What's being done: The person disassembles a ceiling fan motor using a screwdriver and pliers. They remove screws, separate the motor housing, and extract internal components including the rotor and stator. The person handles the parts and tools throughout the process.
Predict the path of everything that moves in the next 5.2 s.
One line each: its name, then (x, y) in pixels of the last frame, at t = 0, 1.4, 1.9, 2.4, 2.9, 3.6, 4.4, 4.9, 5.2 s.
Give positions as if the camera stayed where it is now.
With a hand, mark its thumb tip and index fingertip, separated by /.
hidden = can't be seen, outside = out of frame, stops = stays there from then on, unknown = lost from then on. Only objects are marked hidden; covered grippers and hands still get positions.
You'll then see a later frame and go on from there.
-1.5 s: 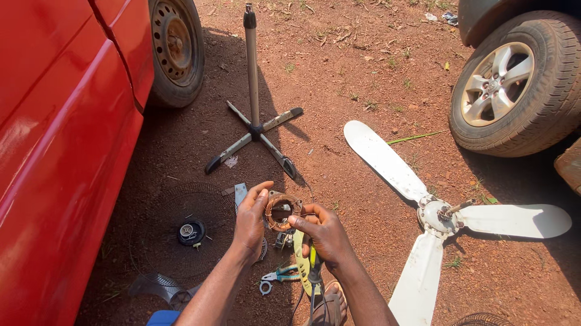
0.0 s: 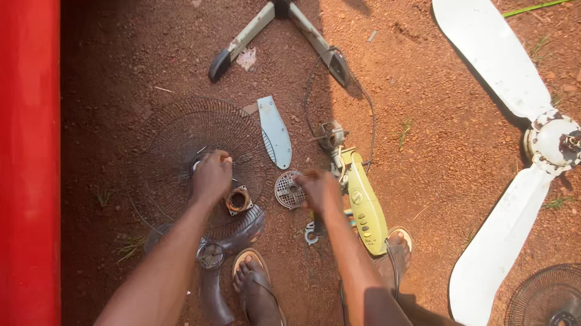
fan motor with yellow-green housing: (360, 192) (440, 218) (405, 285) outside (477, 240) (471, 281) outside outside outside
left hand: (230, 159)/(226, 154) outside outside unknown
right hand: (298, 177)/(303, 177) outside outside outside outside/(548, 296) outside outside outside outside

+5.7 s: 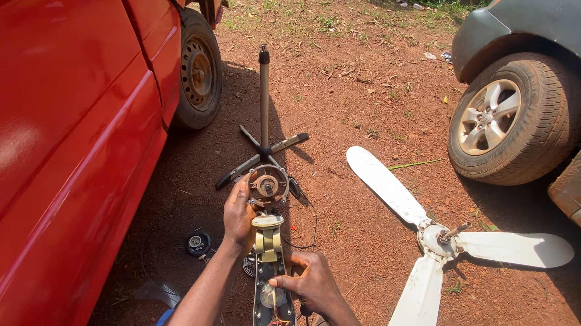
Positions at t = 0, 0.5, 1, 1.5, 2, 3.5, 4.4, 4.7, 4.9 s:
fan motor with yellow-green housing: (269, 243) (272, 253) (274, 266) (275, 289) (279, 288) (274, 285) (247, 253) (213, 265) (200, 278)
yellow and black screwdriver: (306, 311) (307, 300) (295, 302) (290, 301) (293, 305) hidden (267, 280) hidden hidden
left hand: (242, 185)/(256, 173) (245, 193)/(257, 186) (253, 214)/(261, 209) (256, 251)/(259, 248) (264, 259)/(264, 255) (223, 292)/(233, 297) (216, 196)/(220, 198) (182, 210)/(195, 214) (165, 227)/(176, 233)
right hand: (274, 284)/(276, 274) (280, 255)/(281, 258) (278, 257)/(280, 268) (278, 274)/(275, 274) (288, 271)/(292, 274) (265, 291)/(285, 284) (245, 252)/(249, 251) (206, 273)/(215, 257) (193, 296)/(211, 274)

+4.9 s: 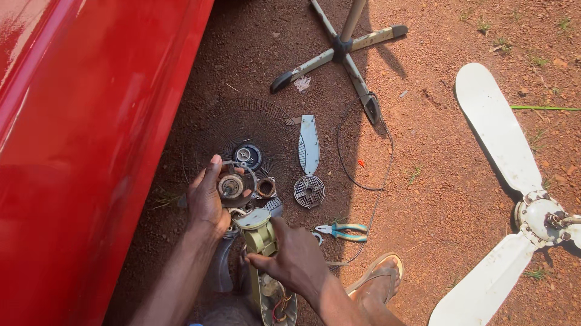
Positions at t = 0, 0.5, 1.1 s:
fan motor with yellow-green housing: (260, 237) (251, 246) (256, 244)
left hand: (214, 157)/(228, 166) (209, 186)/(219, 192) (202, 177)/(217, 183)
right hand: (251, 261)/(272, 231) (265, 198)/(279, 188) (267, 194)/(273, 175)

